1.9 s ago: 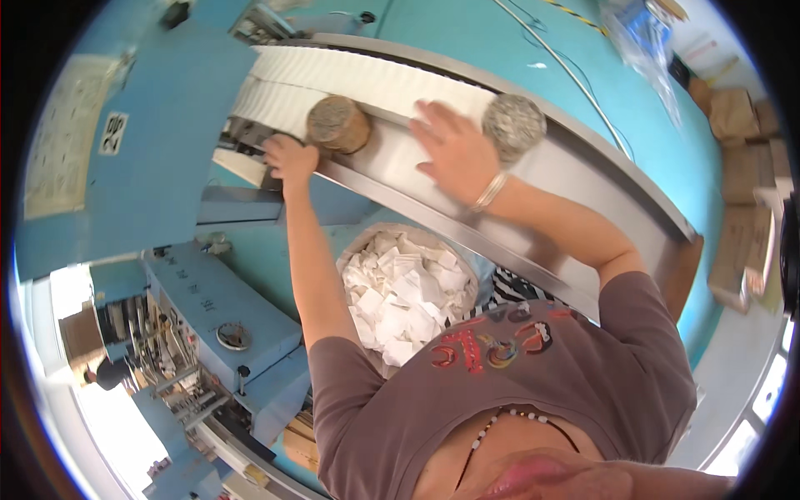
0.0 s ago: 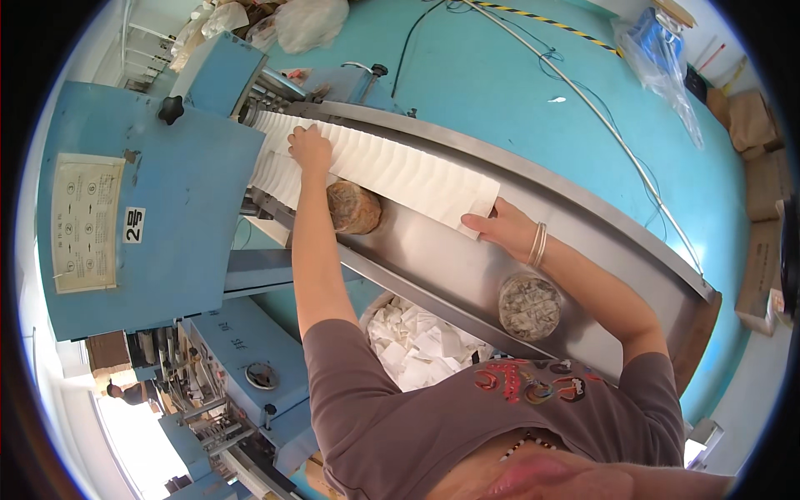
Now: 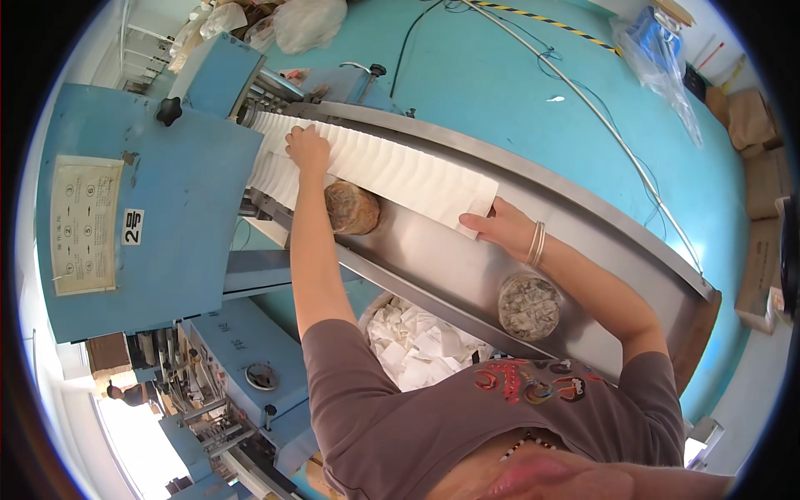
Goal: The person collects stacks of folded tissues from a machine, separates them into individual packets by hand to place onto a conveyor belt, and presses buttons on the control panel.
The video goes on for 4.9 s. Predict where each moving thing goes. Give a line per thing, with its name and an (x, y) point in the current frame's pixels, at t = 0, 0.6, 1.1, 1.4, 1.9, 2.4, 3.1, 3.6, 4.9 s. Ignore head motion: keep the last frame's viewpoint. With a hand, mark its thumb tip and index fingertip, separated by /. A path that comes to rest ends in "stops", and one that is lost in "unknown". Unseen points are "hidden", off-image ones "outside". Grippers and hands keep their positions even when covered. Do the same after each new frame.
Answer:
long row of folded white tissues: (398, 172) (425, 181) (608, 275) (646, 294) (651, 293) (689, 319) (676, 487) (656, 490) outside
left hand: (316, 137)/(314, 133) (333, 120)/(314, 130) (524, 176)/(495, 173) (587, 250)/(553, 220) (589, 246)/(584, 225) (621, 243)/(618, 217) (696, 447)/(702, 437) (681, 454)/(691, 432) outside
right hand: (462, 218)/(468, 202) (483, 205)/(479, 201) (663, 282)/(656, 276) (670, 297)/(671, 290) (666, 286)/(678, 284) (696, 314)/(700, 310) (652, 494)/(652, 493) (626, 495)/outside outside

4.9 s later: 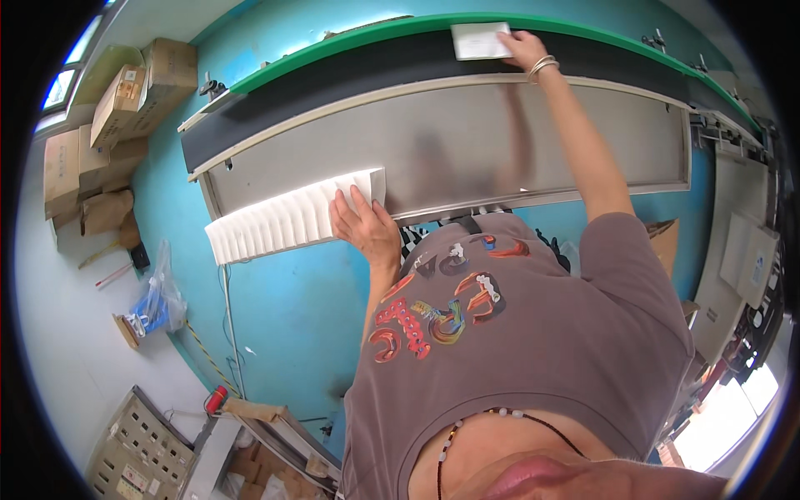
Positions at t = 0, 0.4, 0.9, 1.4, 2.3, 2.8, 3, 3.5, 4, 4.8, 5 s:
long row of folded white tissues: (298, 217) (290, 219) (292, 218) (283, 224) (279, 223) (268, 225) (272, 224) (265, 225) (268, 224) (260, 225) (253, 224)
white tissue packet: (481, 41) (619, 116) stops
white tissue packet: hidden (382, 207) (461, 49) (577, 94) stops
white tissue packet: hidden hidden hidden (352, 124) (510, 79) stops
white tissue packet: hidden hidden hidden hidden (394, 56) (439, 58) stops
white tissue packet: hidden hidden hidden hidden hidden (308, 184) (355, 68) (622, 90) stops
white tissue packet: hidden hidden hidden hidden hidden hidden hidden (296, 212) (566, 78) stops
white tissue packet: hidden hidden hidden hidden hidden hidden hidden hidden hidden (293, 96) (456, 79)
left hand: (376, 205)/(353, 189) (391, 201)/(387, 184) (367, 207)/(349, 190) (357, 208)/(335, 201) (342, 213)/(322, 200) (341, 212)/(323, 206) (330, 214)/(308, 203) (343, 208)/(327, 207) (325, 214)/(305, 202) (312, 218)/(293, 205) (323, 217)/(317, 203)
right hand: (495, 35)/(502, 36) (376, 160)/(396, 149) (477, 34)/(493, 23) (396, 76)/(403, 69) (431, 41)/(450, 30) (360, 135)/(368, 120) (396, 41)/(416, 35) (342, 168)/(348, 153) (349, 116)/(365, 108) (381, 53)/(396, 30) (318, 161)/(341, 157)

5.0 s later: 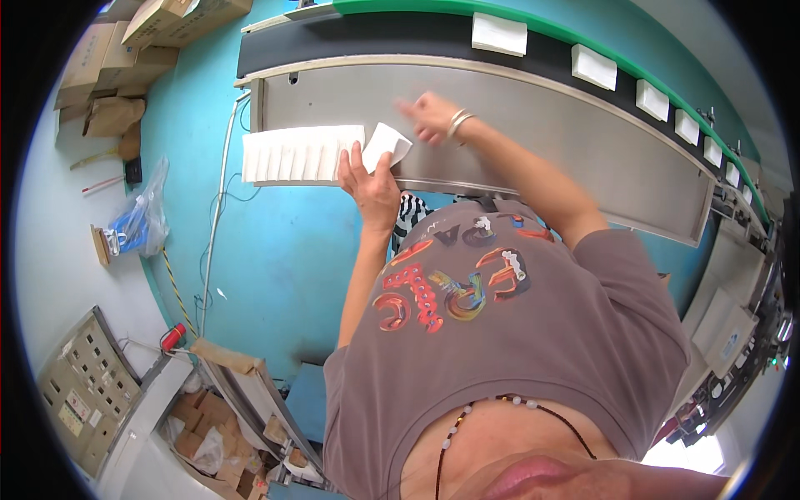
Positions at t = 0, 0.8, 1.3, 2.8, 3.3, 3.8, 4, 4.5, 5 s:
long row of folded white tissues: (304, 154) (295, 154) (299, 155) (288, 153) (278, 153) (281, 153) (274, 151) (276, 152) (267, 154)
white tissue packet: (386, 146) (589, 68) stops
white tissue packet: hidden (350, 155) (419, 30) (559, 53) stops
white tissue packet: hidden hidden hidden (391, 24) (496, 32) stops
white tissue packet: hidden hidden hidden hidden (322, 146) (383, 22) stops
white tissue packet: hidden hidden hidden hidden hidden hidden (269, 145) (328, 29) (389, 33)
left hand: (384, 170)/(384, 153) (375, 167)/(372, 158) (339, 164)/(324, 145) (319, 159)/(300, 143) (345, 164)/(337, 158) (311, 161)/(300, 143) (329, 162)/(325, 151) (294, 161)/(276, 145) (313, 161)/(306, 153)
right hand: (398, 111)/(416, 117) (380, 131)/(396, 134) (460, 26)/(479, 21) (417, 21)/(435, 21) (341, 133)/(354, 126) (397, 39)/(417, 33) (323, 128)/(345, 134) (409, 19)/(436, 11) (317, 125)/(330, 113)

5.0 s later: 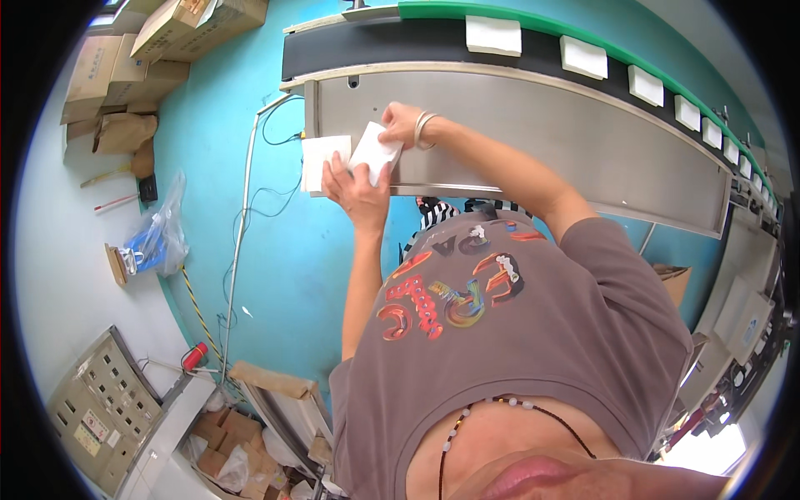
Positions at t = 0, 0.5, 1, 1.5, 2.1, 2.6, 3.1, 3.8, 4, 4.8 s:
gray speckled cylindrical weight: hidden hidden hidden hidden hidden hidden (307, 455) (339, 440) (344, 432) (338, 461)
white tissue packet: (375, 151) (452, 30) (622, 82) (622, 82) (622, 82) (622, 82) hidden hidden hidden hidden
white tissue packet: hidden hidden (364, 88) (536, 53) (536, 53) (536, 53) hidden hidden hidden hidden
white tissue packet: hidden hidden hidden (351, 146) (419, 28) (464, 32) hidden hidden hidden hidden
left hand: (377, 171)/(370, 163) (345, 171)/(335, 153) (341, 166)/(318, 155) (352, 166)/(350, 151) (362, 192)/(352, 178) (368, 207)/(354, 199) (275, 297)/(267, 301) (327, 446)/(339, 460) (327, 437)/(342, 450) (323, 459)/(335, 470)
right hand: (377, 134)/(386, 122) (436, 44)/(453, 30) (388, 79)/(395, 67) (368, 117)/(382, 127) (433, 29)/(444, 25) (413, 147)/(407, 137) (304, 235)/(299, 229) (219, 266)/(218, 264) (204, 287)/(203, 286) (241, 353)/(242, 351)

